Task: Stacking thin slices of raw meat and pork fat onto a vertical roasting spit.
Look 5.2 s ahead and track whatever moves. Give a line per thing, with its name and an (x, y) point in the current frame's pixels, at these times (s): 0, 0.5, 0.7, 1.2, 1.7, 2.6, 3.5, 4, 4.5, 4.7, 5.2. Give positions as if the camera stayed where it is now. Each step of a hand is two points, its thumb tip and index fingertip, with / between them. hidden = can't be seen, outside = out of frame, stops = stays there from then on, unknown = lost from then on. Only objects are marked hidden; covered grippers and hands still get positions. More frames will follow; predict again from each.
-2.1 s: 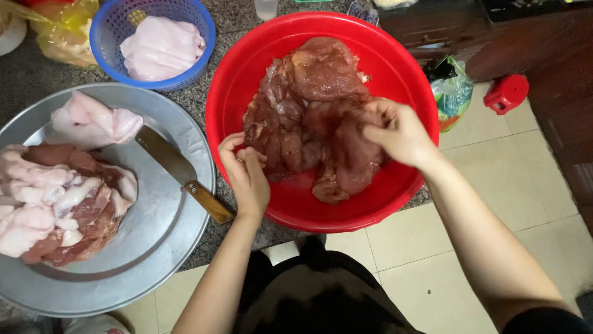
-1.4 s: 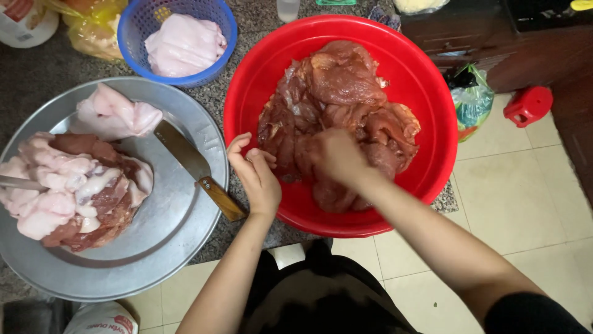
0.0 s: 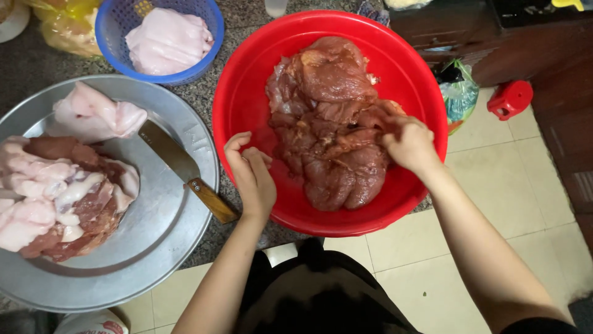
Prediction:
large thin slice of raw meat: (341, 133) (344, 133) (359, 123) (358, 123) (373, 111) (389, 138) (338, 125) (333, 153) (329, 166) (325, 164) (329, 157)
left hand: (252, 149)/(249, 139) (253, 149)/(249, 140) (253, 149)/(250, 140) (255, 147)/(252, 138) (289, 147)/(285, 137) (348, 141)/(349, 133) (310, 124)/(313, 119) (295, 180)/(294, 180) (296, 158)/(299, 150) stops
right hand: (384, 137)/(389, 119) (367, 105)/(368, 104) (400, 89)/(395, 94) (396, 99)/(391, 102) (389, 74)/(383, 74) (400, 114)/(391, 117) (362, 125)/(352, 119) (353, 162)/(339, 153) (328, 139)/(335, 124) (324, 147)/(333, 129) (334, 139)/(339, 127)

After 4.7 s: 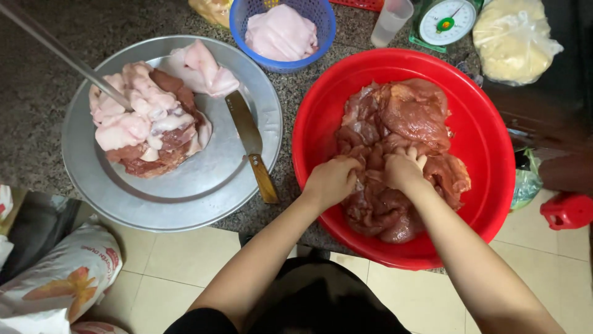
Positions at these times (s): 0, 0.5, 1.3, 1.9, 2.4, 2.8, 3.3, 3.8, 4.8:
large thin slice of raw meat: (372, 190) (383, 185) (442, 170) (317, 107) (78, 94) outside outside outside (131, 131)
left hand: (353, 172)/(358, 168) (354, 172)/(359, 166) (403, 182)/(417, 157) (270, 69)/(286, 62) outside outside outside outside (101, 91)/(114, 102)
right hand: (374, 175)/(389, 162) (394, 171)/(402, 161) (464, 170)/(463, 150) (364, 100)/(369, 83) (123, 26)/(125, 8) outside outside outside (143, 97)/(143, 96)

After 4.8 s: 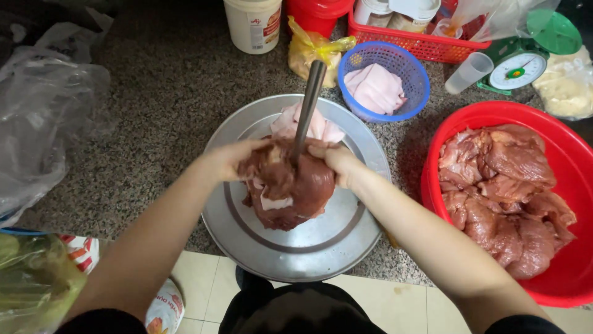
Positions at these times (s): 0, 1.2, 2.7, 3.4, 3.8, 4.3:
large thin slice of raw meat: (289, 176) (287, 162) (288, 171) (289, 177) (294, 177) (294, 174)
knife with wooden handle: (387, 230) (387, 230) (387, 230) (387, 230) (365, 187) (373, 185)
left hand: (267, 142)/(270, 151) (265, 161)/(235, 144) (274, 201)/(242, 174) (267, 216)/(236, 192) (274, 183)/(275, 165) (276, 162)/(276, 152)
right hand: (310, 146)/(302, 145) (311, 136)/(310, 127) (320, 181)/(324, 192) (327, 203)/(327, 209) (362, 198)/(373, 189) (374, 200)/(377, 190)

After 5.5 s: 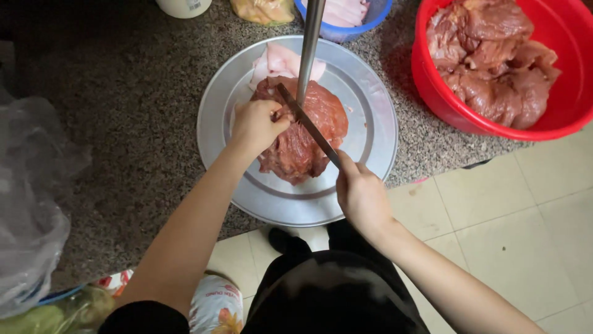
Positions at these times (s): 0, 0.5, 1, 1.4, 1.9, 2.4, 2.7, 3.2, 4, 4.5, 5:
large thin slice of raw meat: (304, 130) (301, 128) (301, 128) (295, 129) (302, 124) (310, 128) (307, 123) (308, 120) (317, 117) (313, 117) (312, 119)
knife with wooden handle: (326, 148) (300, 135) (337, 158) (407, 145) (388, 110) (443, 116) stops
left hand: (291, 119)/(282, 114) (288, 120)/(282, 112) (282, 126)/(277, 108) (278, 145)/(256, 136) (289, 152)/(261, 152) (286, 141)/(275, 141) (296, 138)/(261, 138) (304, 145)/(275, 134) (329, 150)/(289, 139) (289, 113)/(262, 101) (279, 117)/(249, 118)
right hand: (342, 176)/(340, 150) (318, 146)/(316, 132) (357, 180)/(348, 158) (408, 174)/(411, 151) (376, 132)/(376, 114) (311, 89)/(327, 94) (312, 97)/(326, 81) (321, 96)/(329, 86) (337, 74)/(335, 76) (334, 83)/(334, 86) (336, 93)/(331, 83)

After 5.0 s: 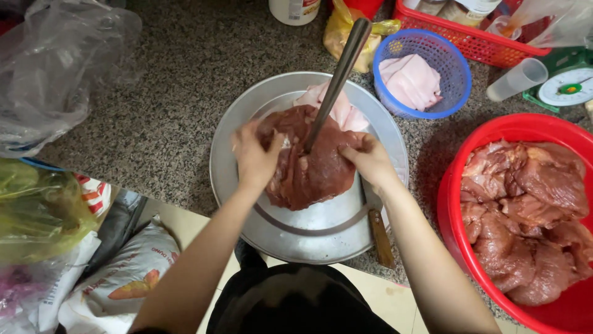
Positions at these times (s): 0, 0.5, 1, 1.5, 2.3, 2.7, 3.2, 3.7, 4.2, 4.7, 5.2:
large thin slice of raw meat: (309, 156) (310, 160) (312, 160) (318, 161) (314, 157) (307, 159) (306, 162) (311, 146) (321, 154) (311, 152) (303, 149)
left hand: (280, 137)/(256, 122) (276, 141)/(260, 129) (308, 132)/(310, 109) (323, 132)/(334, 114) (312, 118)/(299, 116) (305, 142)/(302, 118) (305, 133)/(307, 123) (290, 107)/(287, 99) (282, 136)/(295, 137) (283, 141)/(278, 135) (258, 128)/(252, 119)
right hand: (342, 147)/(345, 138) (332, 147)/(341, 147) (343, 159)/(349, 160) (360, 157)/(362, 159) (347, 169)/(360, 168) (334, 178)/(343, 182) (326, 179)/(341, 169) (352, 144)/(344, 137) (362, 108)/(342, 115) (340, 116)/(332, 107) (339, 113)/(341, 97)

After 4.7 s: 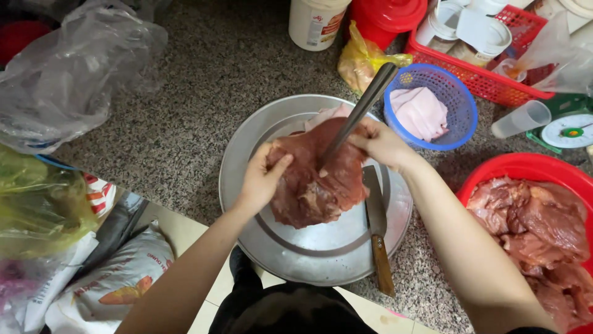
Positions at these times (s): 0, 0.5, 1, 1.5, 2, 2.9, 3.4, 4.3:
large thin slice of raw meat: (317, 172) (309, 168) (310, 165) (308, 170) (305, 169) (312, 173) stops
left hand: (291, 159)/(287, 153) (268, 145)/(262, 136) (290, 124)/(285, 111) (285, 122)/(282, 119) (309, 140)/(303, 121) (303, 186)/(307, 171) (420, 253)/(431, 254) (480, 242)/(488, 235)
right hand: (347, 139)/(340, 131) (346, 136)/(348, 122) (363, 122)/(371, 98) (335, 141)/(334, 131) (332, 174)/(331, 156) (354, 215)/(363, 200) outside/(504, 327) (471, 295)/(477, 287)

